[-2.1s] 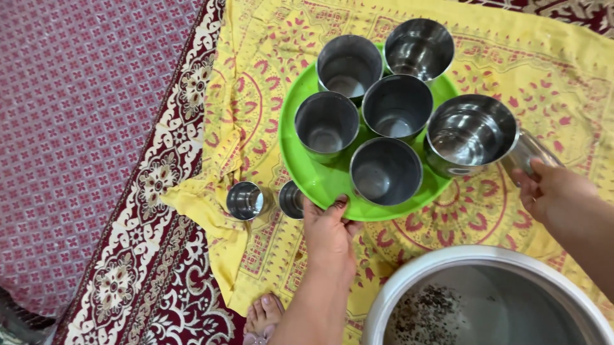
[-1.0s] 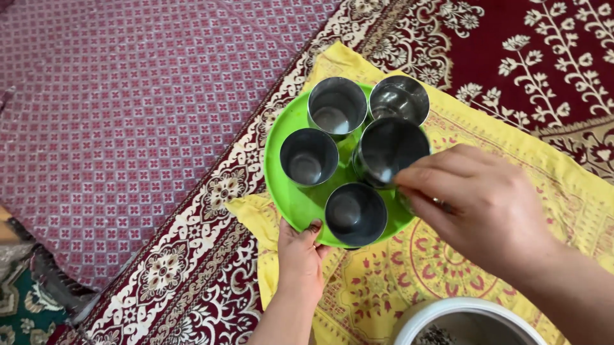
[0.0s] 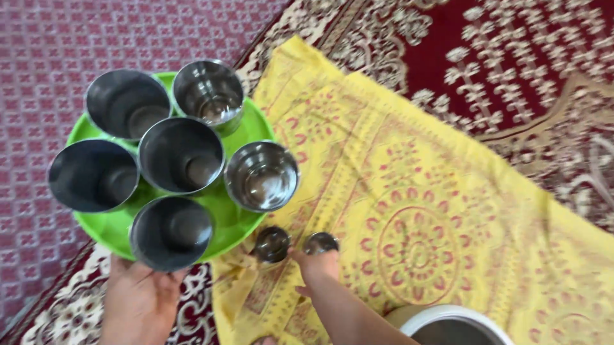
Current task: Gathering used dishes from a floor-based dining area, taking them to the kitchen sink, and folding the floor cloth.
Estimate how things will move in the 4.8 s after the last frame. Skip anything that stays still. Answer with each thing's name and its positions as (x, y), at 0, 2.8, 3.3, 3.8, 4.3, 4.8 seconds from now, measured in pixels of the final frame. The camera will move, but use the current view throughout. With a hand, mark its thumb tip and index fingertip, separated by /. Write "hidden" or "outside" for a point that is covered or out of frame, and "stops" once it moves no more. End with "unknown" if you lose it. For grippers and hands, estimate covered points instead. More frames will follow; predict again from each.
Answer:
green plate with steel tumblers: (171, 171) hidden hidden hidden outside outside
steel tumbler: (181, 156) hidden hidden hidden outside outside

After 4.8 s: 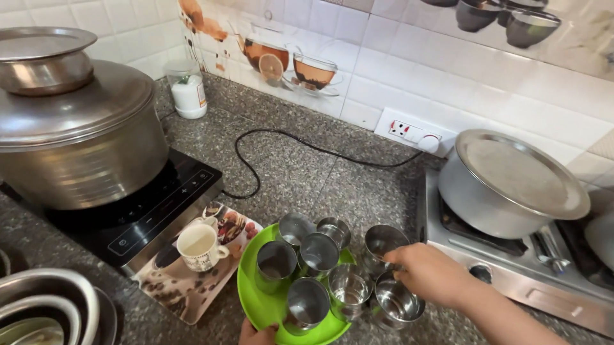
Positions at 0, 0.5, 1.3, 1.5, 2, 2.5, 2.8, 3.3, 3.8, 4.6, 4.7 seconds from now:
green plate with steel tumblers: (296, 285) (307, 269) (282, 257) (283, 254) (275, 263) (275, 263) hidden hidden hidden hidden hidden
steel tumbler: (319, 254) (317, 235) (284, 216) (284, 216) (284, 216) hidden hidden hidden hidden hidden hidden
pair of steel cups: (392, 275) (374, 261) (328, 247) (328, 244) (322, 253) hidden hidden hidden hidden hidden hidden
left hand: (277, 318)/(270, 302) (269, 298)/(250, 293) (268, 286)/(229, 258) (267, 282)/(226, 254) (171, 270)/(134, 262) outside unknown
right hand: (399, 276)/(384, 261) (377, 265)/(367, 257) (329, 252)/(327, 240) (329, 246)/(327, 232) (286, 195)/(283, 192) outside unknown

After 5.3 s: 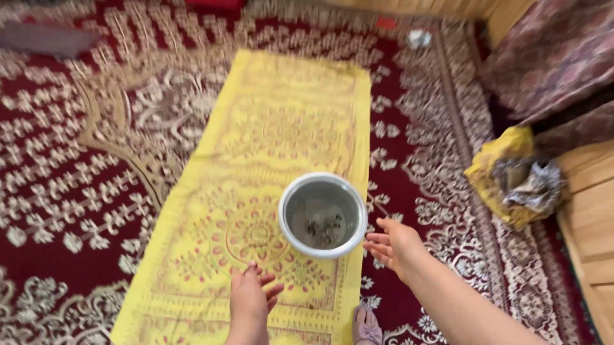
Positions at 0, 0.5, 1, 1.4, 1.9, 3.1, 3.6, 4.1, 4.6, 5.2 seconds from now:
large aluminium pot: (322, 215) (322, 215) (319, 209) (320, 223) (349, 267) hidden hidden hidden hidden hidden
left hand: (252, 267)/(260, 272) (264, 277)/(269, 282) (266, 294)/(271, 294) (256, 285)/(263, 290) (257, 254)/(255, 259) unknown
right hand: (380, 224)/(377, 231) (348, 240)/(355, 248) (341, 231)/(345, 232) (361, 250)/(362, 251) (436, 330)/(435, 324) unknown

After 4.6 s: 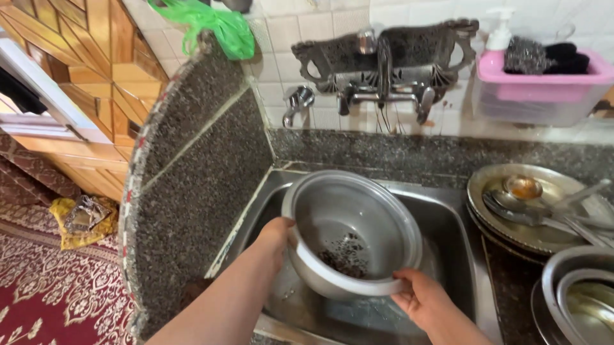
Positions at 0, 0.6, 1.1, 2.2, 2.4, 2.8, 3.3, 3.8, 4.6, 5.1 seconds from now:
large aluminium pot: (351, 235) (353, 250) (337, 294) hidden hidden hidden hidden hidden hidden hidden
left hand: (293, 220)/(291, 229) (298, 233)/(300, 236) (151, 320)/(165, 316) outside outside outside outside outside outside outside
right hand: (398, 272)/(395, 275) (387, 280)/(387, 281) (326, 281)/(346, 272) outside outside outside outside outside outside outside

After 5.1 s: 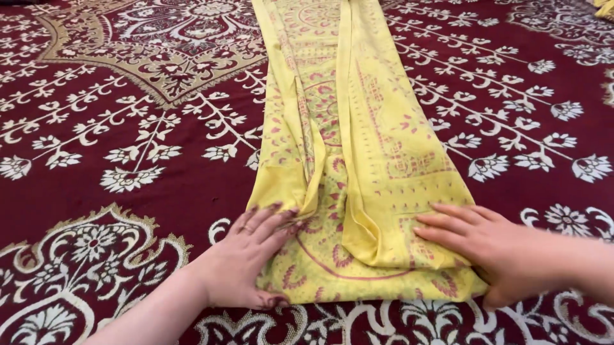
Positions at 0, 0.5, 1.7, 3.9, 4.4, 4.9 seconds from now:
yellow patterned cloth: (350, 163) (341, 149) (333, 143) (352, 136) (378, 130) (391, 160)
left hand: (289, 287)/(291, 224) (297, 235)/(294, 231) (270, 263)/(265, 248) (262, 185)/(260, 188) (363, 242)/(382, 203) (393, 335)/(414, 268)
right hand: (479, 298)/(410, 225) (437, 264)/(451, 282) (442, 253)/(420, 253) unknown

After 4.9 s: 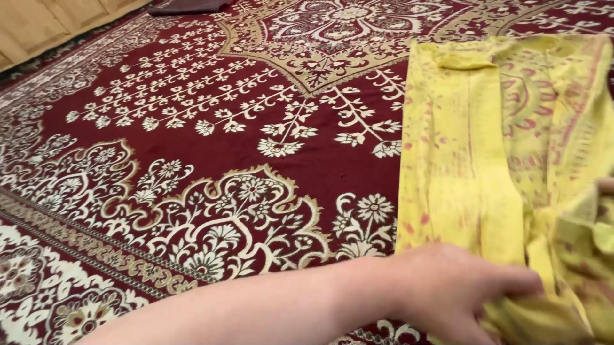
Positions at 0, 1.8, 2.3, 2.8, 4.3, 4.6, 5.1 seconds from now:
yellow patterned cloth: (508, 182) (457, 226) (464, 219) (468, 189) hidden outside outside
left hand: outside/(534, 292) (415, 182)/(402, 191) (418, 176)/(406, 186) (371, 141)/(370, 171) (431, 223)/(437, 187) (450, 224)/(440, 194) (417, 137)/(378, 122)

